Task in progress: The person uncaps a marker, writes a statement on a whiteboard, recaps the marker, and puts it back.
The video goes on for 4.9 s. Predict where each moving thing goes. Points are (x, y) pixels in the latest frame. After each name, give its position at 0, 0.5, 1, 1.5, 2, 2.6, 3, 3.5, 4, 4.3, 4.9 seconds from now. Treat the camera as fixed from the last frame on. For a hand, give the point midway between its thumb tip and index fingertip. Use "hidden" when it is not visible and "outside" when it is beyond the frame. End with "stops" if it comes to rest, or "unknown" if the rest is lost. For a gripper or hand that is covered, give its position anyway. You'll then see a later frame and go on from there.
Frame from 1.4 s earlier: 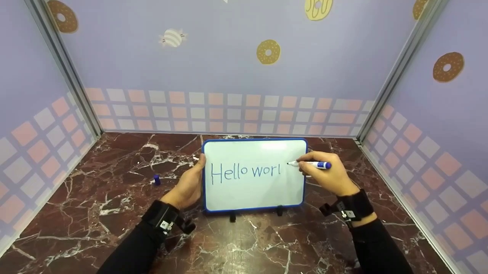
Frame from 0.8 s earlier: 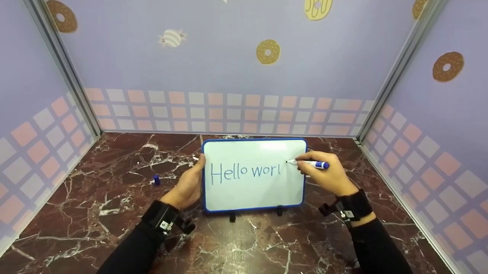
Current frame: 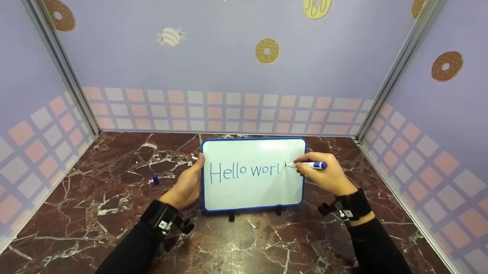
blue and white whiteboard marker: (307, 165) (306, 167) (304, 169) (302, 170) (304, 167) (306, 166) (306, 167) (308, 168) (307, 168) (311, 165) (316, 161)
right hand: (293, 162) (292, 164) (291, 167) (289, 166) (290, 164) (292, 164) (292, 165) (293, 165) (293, 166) (297, 162) (302, 156)

